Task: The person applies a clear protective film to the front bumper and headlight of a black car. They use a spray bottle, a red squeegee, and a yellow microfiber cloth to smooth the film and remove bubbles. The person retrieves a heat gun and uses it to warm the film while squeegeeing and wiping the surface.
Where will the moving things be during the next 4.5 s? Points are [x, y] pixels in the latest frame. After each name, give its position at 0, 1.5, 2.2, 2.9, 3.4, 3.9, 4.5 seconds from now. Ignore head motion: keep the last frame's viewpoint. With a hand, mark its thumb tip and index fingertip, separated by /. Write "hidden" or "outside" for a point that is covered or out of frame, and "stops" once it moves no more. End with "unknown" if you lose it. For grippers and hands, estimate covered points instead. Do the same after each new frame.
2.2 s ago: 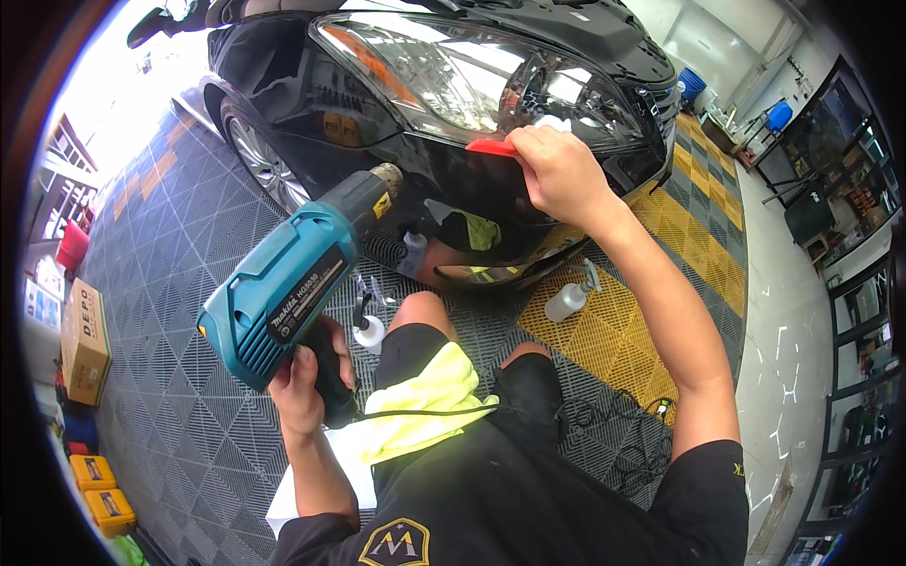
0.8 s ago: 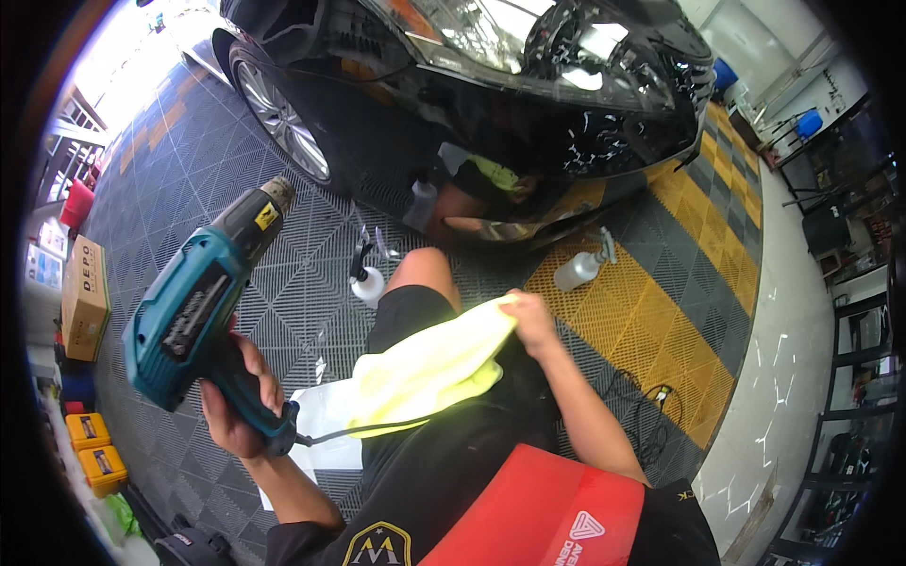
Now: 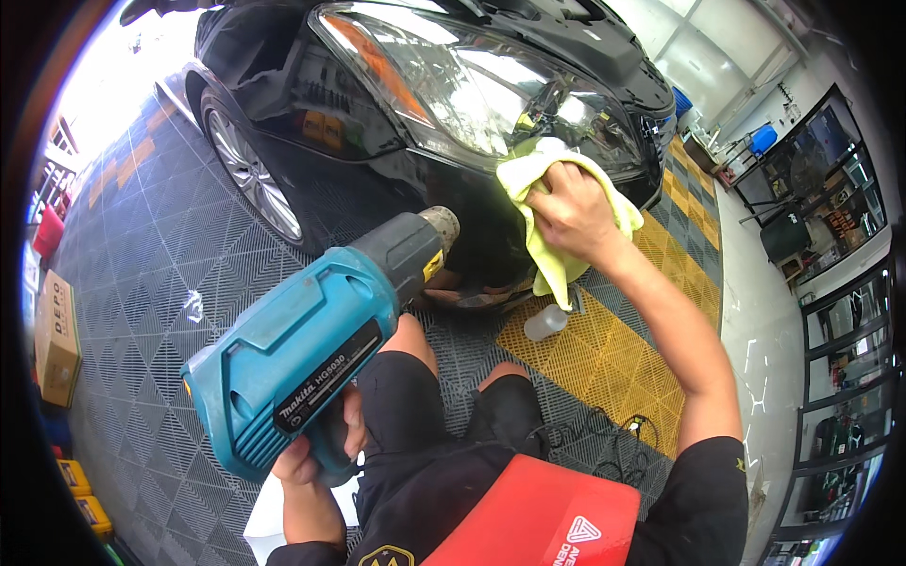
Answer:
teal heat gun: [311, 342] [388, 271] [215, 335] [293, 321] [271, 315] [247, 323] [295, 279]
yellow microfiber cloth: [559, 212] [536, 260] [539, 256] [551, 253] [547, 257] [517, 262] [509, 247]
left hand: [287, 445]/[328, 349] [376, 355]/[408, 328] [215, 407]/[242, 355] [284, 427]/[319, 346] [254, 405]/[288, 336] [245, 409]/[270, 339] [303, 366]/[314, 296]
right hand: [536, 204]/[530, 195] [559, 211]/[547, 187] [538, 213]/[515, 194] [571, 207]/[551, 186] [550, 210]/[538, 196] [523, 208]/[511, 191] [518, 199]/[498, 177]

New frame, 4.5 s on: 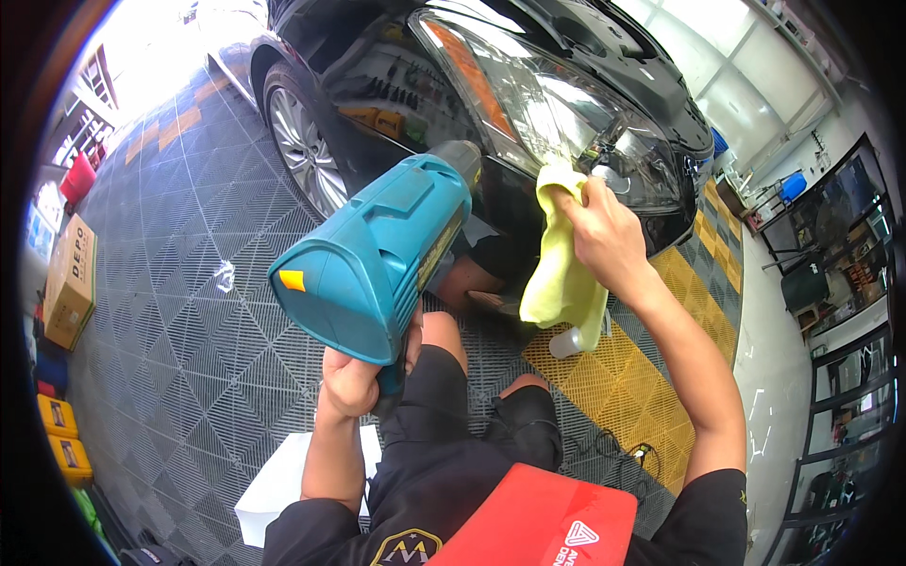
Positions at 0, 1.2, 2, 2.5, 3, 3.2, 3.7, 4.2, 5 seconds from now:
teal heat gun: [382, 255] [337, 260] [341, 200] [287, 262] [339, 240] [345, 232] [290, 262] [310, 193] [316, 128]
yellow microfiber cloth: [562, 262] [516, 251] [519, 256] [494, 237] [507, 280] [526, 274] [501, 257] [508, 261] [513, 238]
left hand: [379, 336]/[394, 275] [334, 338]/[358, 289] [328, 285]/[367, 243] [286, 334]/[313, 283] [315, 317]/[361, 271] [322, 307]/[366, 269] [285, 334]/[313, 284] [290, 279]/[342, 241] [292, 179]/[338, 174]
right hand: [577, 219]/[563, 197] [523, 182]/[517, 162] [568, 202]/[550, 161] [489, 140]/[494, 125] [550, 250]/[538, 212] [561, 225]/[549, 183] [495, 190]/[489, 171] [540, 205]/[522, 167] [561, 175]/[541, 127]

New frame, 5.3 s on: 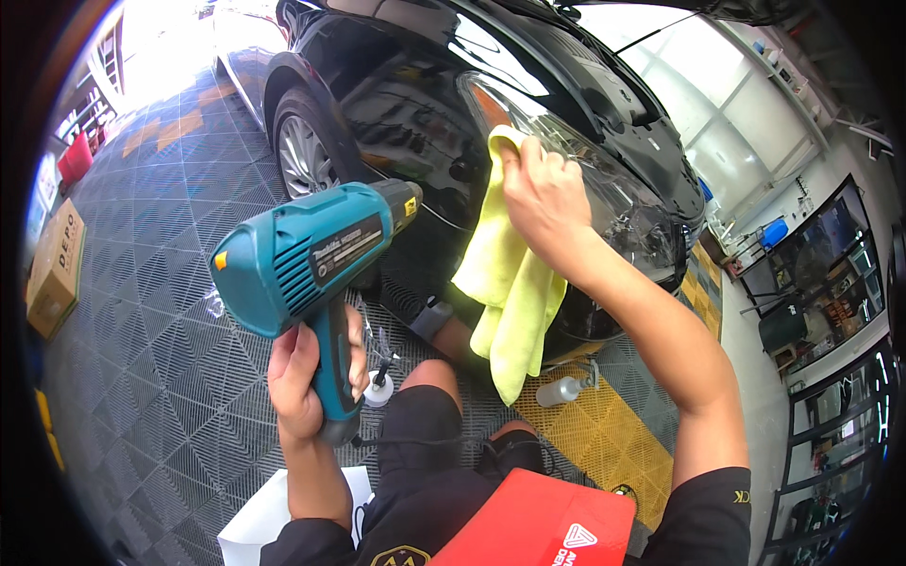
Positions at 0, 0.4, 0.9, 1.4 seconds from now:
teal heat gun: [311, 255] [291, 290] [321, 268] [406, 252]
yellow microfiber cloth: [510, 269] [489, 296] [497, 288] [534, 348]
left hand: [300, 327]/[340, 297] [286, 370]/[326, 327] [312, 349]/[352, 311] [404, 320]/[430, 303]
right hand: [522, 181]/[517, 151] [523, 234]/[513, 195] [506, 210]/[503, 192] [563, 309]/[553, 269]

